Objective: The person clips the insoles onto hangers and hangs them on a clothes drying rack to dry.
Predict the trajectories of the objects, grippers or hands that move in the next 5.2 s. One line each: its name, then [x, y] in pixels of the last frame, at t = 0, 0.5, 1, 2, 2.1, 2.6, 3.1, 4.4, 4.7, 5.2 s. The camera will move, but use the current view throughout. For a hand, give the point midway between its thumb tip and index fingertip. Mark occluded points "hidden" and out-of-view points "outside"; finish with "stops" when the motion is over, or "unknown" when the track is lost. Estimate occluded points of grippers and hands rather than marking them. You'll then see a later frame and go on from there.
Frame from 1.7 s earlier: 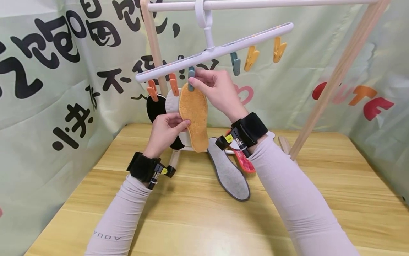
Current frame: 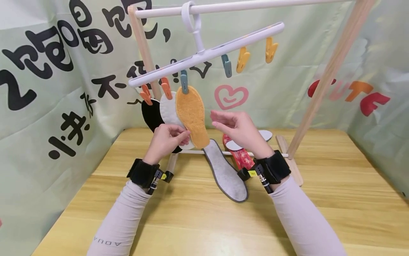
left hand: [193, 135] [199, 140] [207, 148] [215, 157] [215, 158] [216, 162] [217, 167] [218, 154] [220, 158] [220, 160]
right hand: [215, 119] [223, 137] [229, 152] [233, 166] [233, 167] [231, 170] [231, 171] [224, 163] stops

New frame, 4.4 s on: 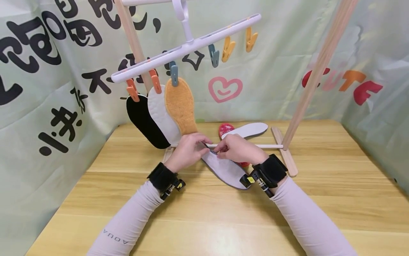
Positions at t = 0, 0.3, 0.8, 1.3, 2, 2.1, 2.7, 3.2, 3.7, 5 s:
gray two-sided insole: [222, 167] [223, 164] [224, 161] [221, 150] [220, 138] [220, 138] [218, 128] [217, 125] [216, 123] [213, 123]
left hand: [213, 147] [215, 151] [215, 154] [210, 147] [206, 138] [206, 137] [204, 132] [203, 131] [204, 131] [206, 137]
right hand: [219, 156] [219, 156] [220, 155] [234, 149] [244, 142] [245, 141] [234, 146] [225, 142] [225, 138] [225, 132]

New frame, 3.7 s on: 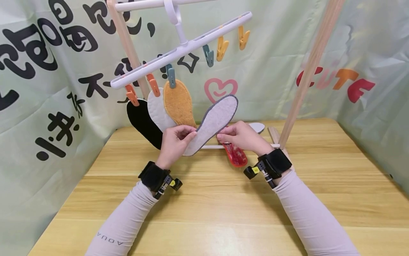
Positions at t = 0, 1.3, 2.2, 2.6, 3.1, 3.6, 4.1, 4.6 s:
left hand: [200, 132] [203, 138] [209, 139] [209, 140] [210, 141] [210, 139] [204, 133] [201, 127]
right hand: [221, 139] [222, 133] [216, 130] [211, 131] [210, 135] [215, 135] stops

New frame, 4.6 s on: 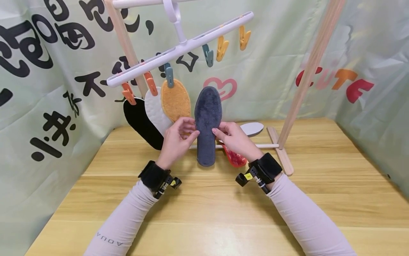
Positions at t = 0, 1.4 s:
right hand: [216, 134] [214, 57]

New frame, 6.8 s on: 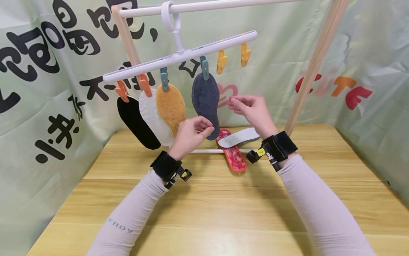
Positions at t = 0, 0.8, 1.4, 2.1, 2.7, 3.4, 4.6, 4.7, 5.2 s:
left hand: [216, 128] [229, 130] [231, 132] [229, 138] [227, 141] [229, 140] [230, 147] [229, 148] [230, 152]
right hand: [234, 99] [244, 113] [250, 126] [250, 137] [252, 141] [250, 139] [255, 133] stops

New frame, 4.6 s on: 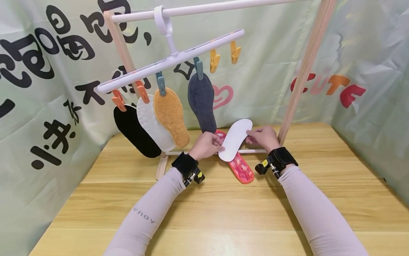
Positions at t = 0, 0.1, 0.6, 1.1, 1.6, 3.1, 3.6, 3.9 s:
smooth white insole: [235, 140] [235, 140] [234, 139] [234, 139] [232, 139] [224, 124] [222, 121] [221, 119]
left hand: [227, 148] [226, 149] [226, 152] [229, 149] [229, 144] [220, 122] [218, 119] [216, 118]
right hand: [251, 133] [251, 133] [250, 130] [248, 129] [246, 128] [230, 76] [221, 53] [219, 52]

